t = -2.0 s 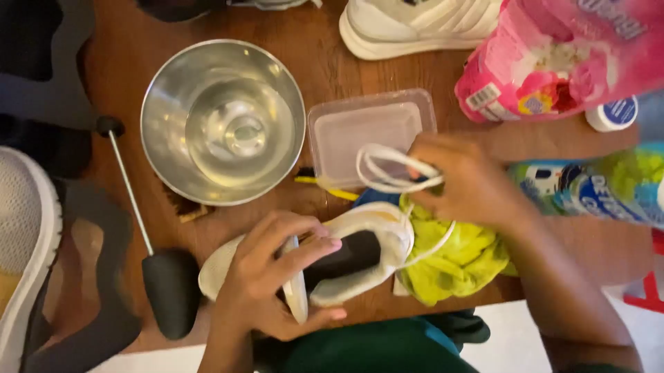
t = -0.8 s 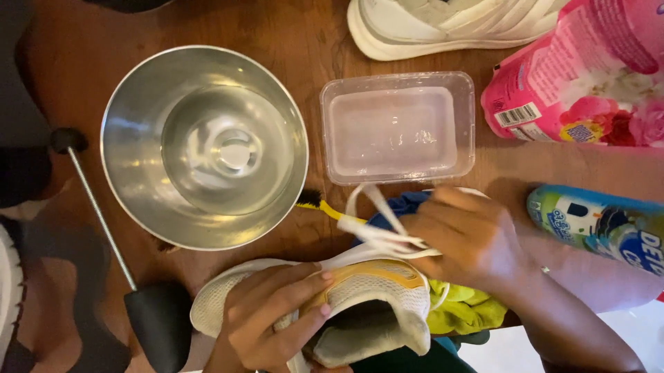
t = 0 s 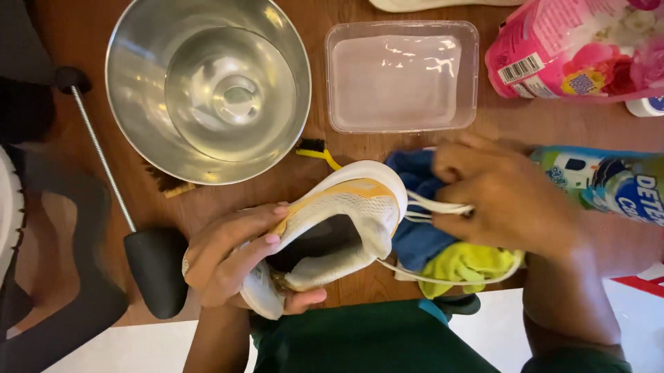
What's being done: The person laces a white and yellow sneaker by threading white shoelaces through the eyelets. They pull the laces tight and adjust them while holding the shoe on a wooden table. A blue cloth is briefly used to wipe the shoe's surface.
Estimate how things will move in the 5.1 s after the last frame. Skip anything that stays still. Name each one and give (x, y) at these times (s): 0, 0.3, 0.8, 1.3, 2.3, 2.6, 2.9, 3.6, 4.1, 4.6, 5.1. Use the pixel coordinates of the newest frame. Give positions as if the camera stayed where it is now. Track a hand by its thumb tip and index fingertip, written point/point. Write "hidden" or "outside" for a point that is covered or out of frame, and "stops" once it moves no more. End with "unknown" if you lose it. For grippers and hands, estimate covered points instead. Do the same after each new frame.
white and yellow sneaker: (306, 238) (299, 262) (300, 299) (284, 305) (284, 289) (278, 295) (282, 288) (283, 290) (283, 295) (285, 290) (292, 300)
white shoelace: (441, 210) (416, 212) (380, 204) (415, 223) (334, 192) (346, 180) (346, 170) (340, 166) (321, 182) (323, 182) (345, 195)
yellow brush with black bristles: (322, 155) (322, 155) (339, 191) (423, 156) (321, 149) (323, 146) (323, 146) (317, 143) (297, 162) (300, 24) (300, 24)
lime green cloth: (469, 264) (468, 262) (486, 235) stops
left hand: (329, 287)/(278, 233) (319, 330)/(258, 286) (325, 370)/(292, 306) outside/(318, 277) (333, 346)/(315, 261) outside/(309, 243) (260, 305)/(307, 213) (284, 275)/(309, 209) (286, 265)/(314, 201) (288, 255)/(317, 189) (306, 347)/(302, 256)
right hand: (432, 227)/(448, 214) (407, 205)/(421, 199) (382, 219)/(385, 192) (407, 212)/(415, 238) (323, 215)/(316, 215) (328, 214)/(347, 205) (325, 218)/(348, 170) (329, 180)/(353, 186) (361, 211)/(300, 168) (347, 203)/(309, 178) (363, 210)/(328, 206)

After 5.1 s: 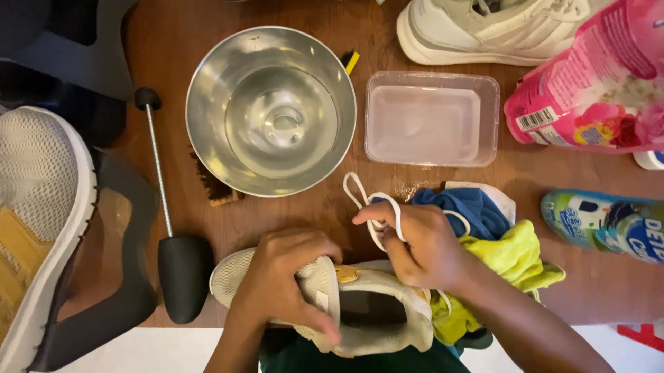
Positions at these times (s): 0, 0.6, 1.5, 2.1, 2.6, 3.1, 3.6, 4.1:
white and yellow sneaker: (327, 300) (322, 265) (337, 274) (313, 235) (303, 236) (303, 243) (308, 239) (308, 239)
white shoelace: (376, 212) (450, 259) (365, 253) (323, 206) (308, 248) (319, 224) (312, 272) (352, 274)
left hand: (339, 345)/(333, 265) (277, 300)/(258, 285) (292, 321)/(290, 330) (275, 271)/(279, 288) (285, 277)/(279, 280) (290, 283)/(279, 278) (234, 321)/(256, 310) (219, 319)/(221, 328)
right hand: (390, 228)/(359, 221) (441, 323)/(427, 272) (351, 263)/(374, 275) (321, 228)/(336, 224) (309, 291)/(266, 236) (292, 262)/(284, 231) (328, 277)/(298, 257) (392, 221)/(398, 205)

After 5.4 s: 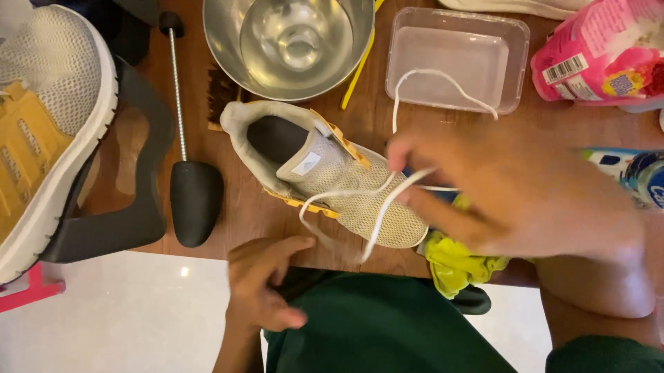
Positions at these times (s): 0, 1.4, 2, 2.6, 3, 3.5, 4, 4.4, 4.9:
white shoelace: (399, 181) (407, 243) (448, 168) (458, 171) (460, 167) (453, 163) (454, 159) (459, 159) (461, 161)
left hand: (297, 325)/(309, 244) (277, 239)/(304, 231) (341, 244)/(343, 246) (312, 212)/(318, 211) (311, 206)/(315, 207) (317, 211)/(308, 207) (319, 213)/(312, 211) (328, 216)/(312, 208) (327, 213)/(321, 205)
right hand: (398, 195)/(394, 174) (421, 214)/(420, 193) (334, 244)/(329, 242) (347, 223)/(351, 219) (345, 225)/(344, 217) (342, 219)/(346, 215) (335, 219)/(339, 214) (338, 221)/(348, 212) (337, 220)/(352, 196)

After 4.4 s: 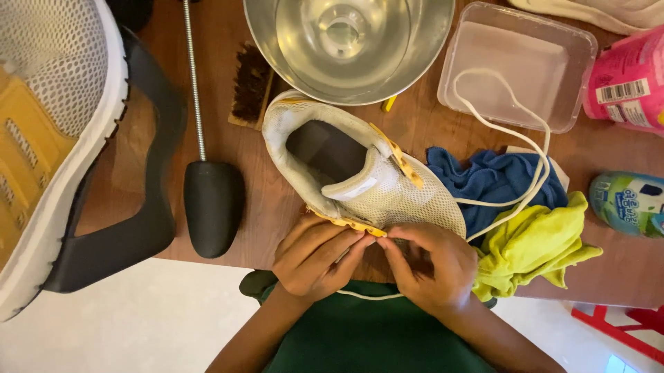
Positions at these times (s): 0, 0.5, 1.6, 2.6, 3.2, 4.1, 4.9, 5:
white shoelace: (529, 192) (530, 193) (534, 192) (531, 192) (531, 193) (532, 197) (544, 203) (538, 201)
left hand: (373, 236)/(360, 230) (373, 233)/(369, 226) (365, 237)/(354, 232) (363, 235)/(354, 232) (337, 235)/(333, 235) (295, 290)/(272, 309) (274, 274)/(266, 273) (325, 271)/(286, 221)
right hand: (381, 240)/(395, 233) (379, 238)/(403, 217) (376, 237)/(374, 228) (370, 240)/(374, 233) (379, 238)/(377, 230) (382, 236)/(379, 234) stops

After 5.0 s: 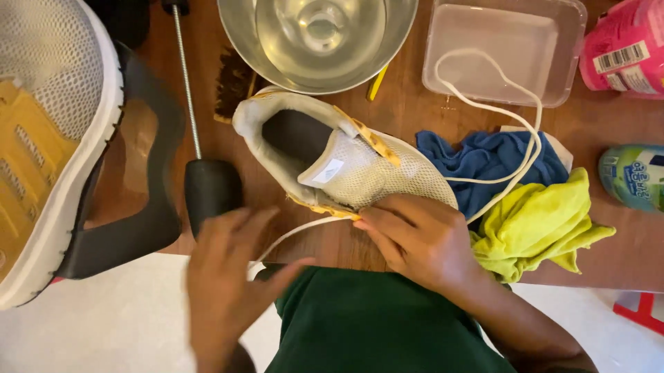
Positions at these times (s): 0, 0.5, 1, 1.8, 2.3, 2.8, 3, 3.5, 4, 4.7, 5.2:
white shoelace: (516, 174) (492, 177) (481, 180) (474, 134) (485, 160) (514, 131) (558, 108) (558, 107) (493, 142) (478, 176) (459, 180)
blue cloth: (488, 163) (488, 163) (488, 163) (488, 163) (488, 163) (488, 163) (488, 163) (488, 163) (488, 163) (492, 160) (559, 153)
left hand: (313, 257)/(272, 210) (222, 222)/(229, 230) (342, 256)/(319, 253) (322, 223)/(316, 224) (318, 271)/(293, 252) (493, 211)/(459, 212) (495, 188)/(472, 189) (500, 186)/(473, 178) (530, 171)/(500, 155) (474, 164)/(486, 164) (465, 176)/(470, 172)
right hand: (358, 222)/(365, 219) (366, 217)/(371, 218) (382, 226)/(372, 224) (453, 193)/(455, 175) (485, 135)/(558, 103) (515, 120)/(526, 123) (566, 99)/(577, 101) (563, 97)/(579, 96) (524, 163)/(517, 164) (520, 176)/(519, 136) (648, 152)/(611, 158)

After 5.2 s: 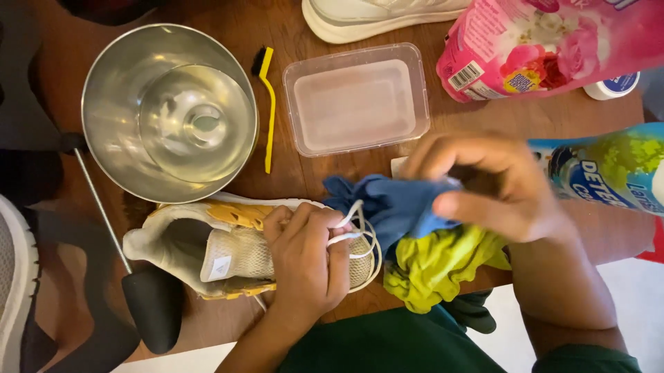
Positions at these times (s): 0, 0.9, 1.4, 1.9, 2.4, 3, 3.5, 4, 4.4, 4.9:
white and yellow sneaker: (249, 247) (249, 247) (249, 247) (249, 247) (246, 248) (234, 256) (224, 270) (216, 264) (216, 264) (226, 244)
white shoelace: (353, 230) (341, 237) (355, 227) (376, 243) (386, 267) (379, 255) (354, 262) (345, 294) (340, 293) (338, 283)
blue cloth: (394, 205) (369, 208) (414, 188) (397, 187) (394, 171) stops
left hand: (341, 235)/(344, 230) (323, 242)/(327, 247) (319, 239)/(324, 246) (372, 262)/(377, 242) (298, 267)/(276, 244) (268, 271)/(266, 259) (291, 284)/(248, 248) (322, 283)/(327, 288) (277, 318)/(247, 231) (243, 225)/(247, 229)
right hand: (436, 204)/(423, 207) (388, 208)/(375, 202) (442, 194)/(426, 158) (414, 169)/(414, 158) (353, 246)/(359, 220) (366, 233)/(367, 234) (371, 256)/(361, 273) (325, 313)/(308, 284) (319, 249)/(309, 254) (299, 229)/(319, 240)

